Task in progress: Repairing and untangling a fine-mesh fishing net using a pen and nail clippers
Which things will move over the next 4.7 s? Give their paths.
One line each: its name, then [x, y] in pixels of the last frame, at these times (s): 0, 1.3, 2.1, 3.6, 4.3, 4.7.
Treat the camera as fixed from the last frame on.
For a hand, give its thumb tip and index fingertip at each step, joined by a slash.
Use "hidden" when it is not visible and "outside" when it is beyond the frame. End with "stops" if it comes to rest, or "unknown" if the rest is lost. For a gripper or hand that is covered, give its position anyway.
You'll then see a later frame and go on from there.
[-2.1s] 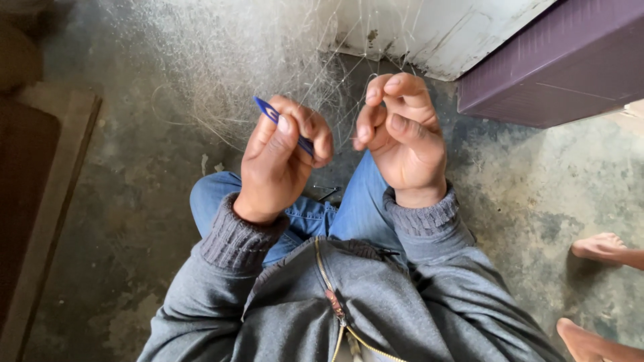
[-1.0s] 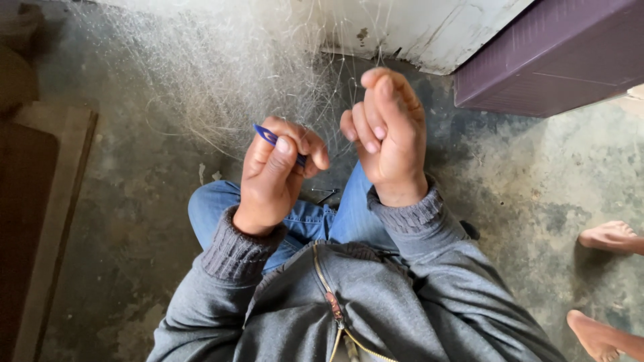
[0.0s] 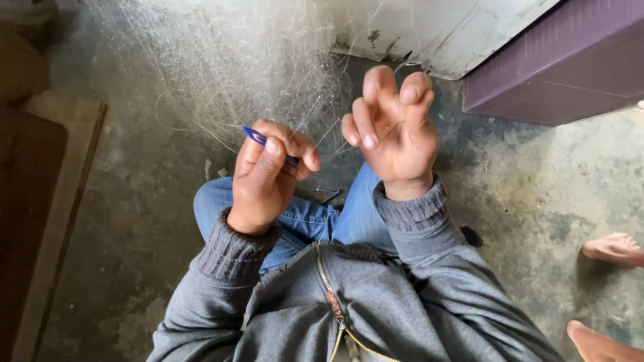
blue plastic netting needle: [273, 148] [276, 147] [214, 165] [390, 328] stops
metal nail clippers: [331, 197] [331, 197] [331, 197] [331, 197] [338, 177] [342, 166]
translucent fine-mesh fishing net: [247, 66] [241, 71] [243, 66] [235, 78] [260, 57] [261, 56]
left hand: [277, 140]/[291, 152] [279, 141]/[297, 153] [229, 159]/[259, 159] [281, 210]/[284, 210] [328, 188]/[327, 181] [342, 180]/[338, 158]
right hand: [425, 96]/[405, 101] [451, 146]/[431, 164] [459, 138]/[449, 149] [479, 132]/[463, 156] [495, 108]/[473, 127] [481, 88]/[462, 105]

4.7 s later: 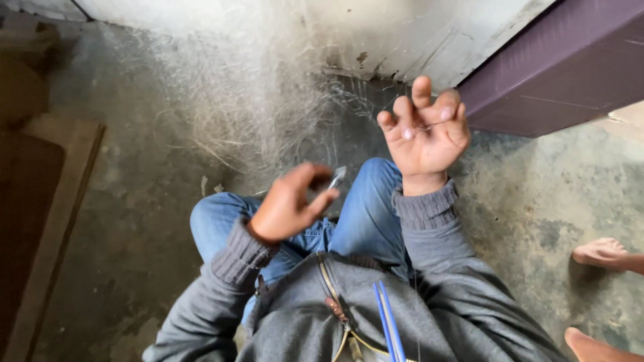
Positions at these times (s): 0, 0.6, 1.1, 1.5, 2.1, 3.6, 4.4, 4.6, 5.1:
metal nail clippers: [335, 181] [380, 103] [383, 96] [384, 97] [357, 111] [280, 157] [278, 159] [288, 157] [265, 156]
translucent fine-mesh fishing net: [257, 80] [247, 86] stops
left hand: [336, 194]/[331, 173] [385, 113]/[374, 89] [381, 109]/[376, 92] [380, 111]/[375, 97] [356, 127]/[339, 107] [267, 169]/[289, 153] [266, 172]/[286, 154] [276, 169]/[295, 149] [273, 174]/[263, 139]
right hand: [460, 106]/[444, 121] [459, 113]/[444, 127] [455, 116]/[438, 130] [453, 117]/[438, 131] [457, 124]/[439, 142] [380, 110]/[349, 112] [403, 142]/[386, 144] [422, 137]/[405, 141] [422, 151]/[409, 155]

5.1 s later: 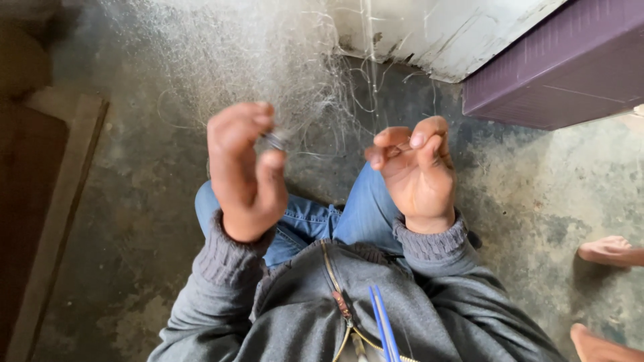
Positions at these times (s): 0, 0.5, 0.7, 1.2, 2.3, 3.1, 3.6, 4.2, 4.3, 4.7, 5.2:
metal nail clippers: [272, 140] [353, 169] [372, 174] [387, 181] [360, 176] [367, 176] [368, 177] [366, 174] [366, 178] [303, 125] [254, 151]
left hand: [279, 160]/[269, 121] [363, 179]/[340, 147] [387, 190]/[355, 159] [390, 207]/[359, 159] [374, 204]/[339, 165] [381, 207]/[348, 172] [379, 205]/[358, 191] [376, 207]/[355, 198] [373, 212]/[350, 203] [268, 138]/[284, 99] [208, 147]/[248, 114]
right hand: [437, 141]/[423, 144] [430, 156]/[417, 155] [415, 164]/[403, 159] [417, 186]/[407, 162] [392, 146]/[425, 164] [389, 153]/[415, 186] [386, 159]/[414, 187] [385, 160]/[411, 188] [385, 160]/[410, 187] [395, 171]/[407, 169] [419, 125]/[413, 124]

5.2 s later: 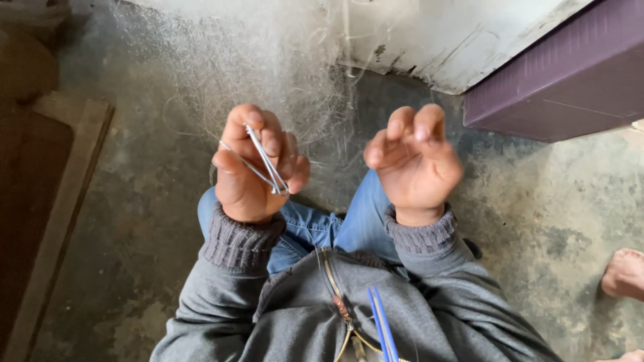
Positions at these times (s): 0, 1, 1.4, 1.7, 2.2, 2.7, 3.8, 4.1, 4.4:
blue plastic netting needle: [383, 328] [383, 328] [383, 328] [383, 328] [383, 328] [383, 328] [383, 328] [383, 328] [363, 290]
metal nail clippers: [264, 163] [264, 162] [282, 161] [281, 157] [279, 162] [330, 149] [277, 247] [265, 269] [265, 269]
translucent fine-mesh fishing net: [260, 70] [262, 79] [267, 77] [266, 75] [267, 77] [273, 75] [272, 78] stops
left hand: [220, 159]/[258, 126] [225, 165]/[248, 126] [247, 172]/[269, 126] [250, 164]/[271, 120] [248, 167]/[270, 124] [293, 154]/[337, 108] [274, 271]/[261, 252] [274, 260]/[265, 235] outside/[393, 353]
right hand: [424, 140]/[419, 139] [427, 135]/[428, 127] [439, 140]/[440, 132] [434, 142]/[438, 138] [447, 152]/[447, 147] [442, 150]/[448, 152] [446, 120]/[447, 115] [442, 128]/[440, 122] [435, 131]/[434, 126]

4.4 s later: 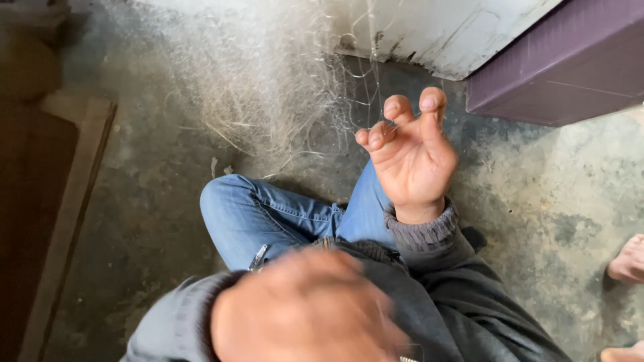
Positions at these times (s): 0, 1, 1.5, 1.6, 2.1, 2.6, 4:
blue plastic netting needle: [364, 296] [283, 152] [284, 161] [285, 161] [285, 162] [330, 172] [345, 209]
translucent fine-mesh fishing net: [262, 72] [248, 72] [243, 80] [243, 80] [252, 79] [257, 80] [260, 75]
left hand: [359, 350]/[382, 339] [294, 155]/[298, 161] [292, 169]/[295, 170] [295, 168]/[297, 170] [306, 172]/[309, 171] [317, 182]/[349, 154] [318, 214]/[329, 204]
right hand: [427, 117]/[425, 112] [359, 137]/[355, 134] [374, 135]/[365, 127] [378, 137]/[361, 125] [349, 158]/[343, 149] [350, 148]/[345, 141] [323, 147]/[325, 145]

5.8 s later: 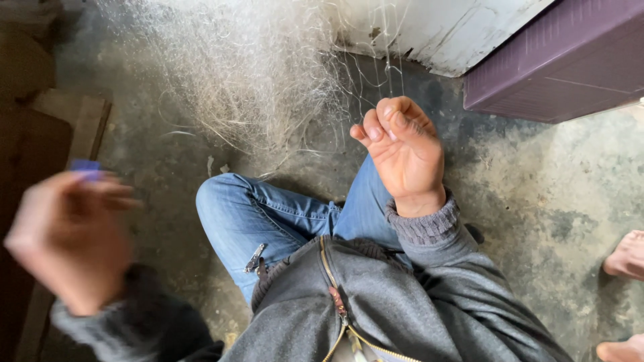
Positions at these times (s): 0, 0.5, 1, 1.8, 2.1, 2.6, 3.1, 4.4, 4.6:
blue plastic netting needle: [87, 172] [399, 178] [301, 157] [272, 157] [299, 167] [281, 164] [162, 179] [83, 200] [172, 196]
left hand: [90, 213]/[96, 204] [372, 183]/[387, 178] [326, 150]/[327, 151] [287, 159]/[285, 162] [319, 158]/[316, 161] [293, 163]/[294, 166] [138, 182]/[157, 171] [47, 207]/[73, 194] [160, 195]/[192, 174]
right hand: [392, 118]/[389, 120] [353, 145]/[351, 136] [350, 153]/[345, 147] [352, 145]/[350, 143] [338, 159]/[342, 151] [348, 151]/[347, 150] [349, 151]/[352, 150] [352, 153]/[356, 152] [345, 160]/[350, 158]

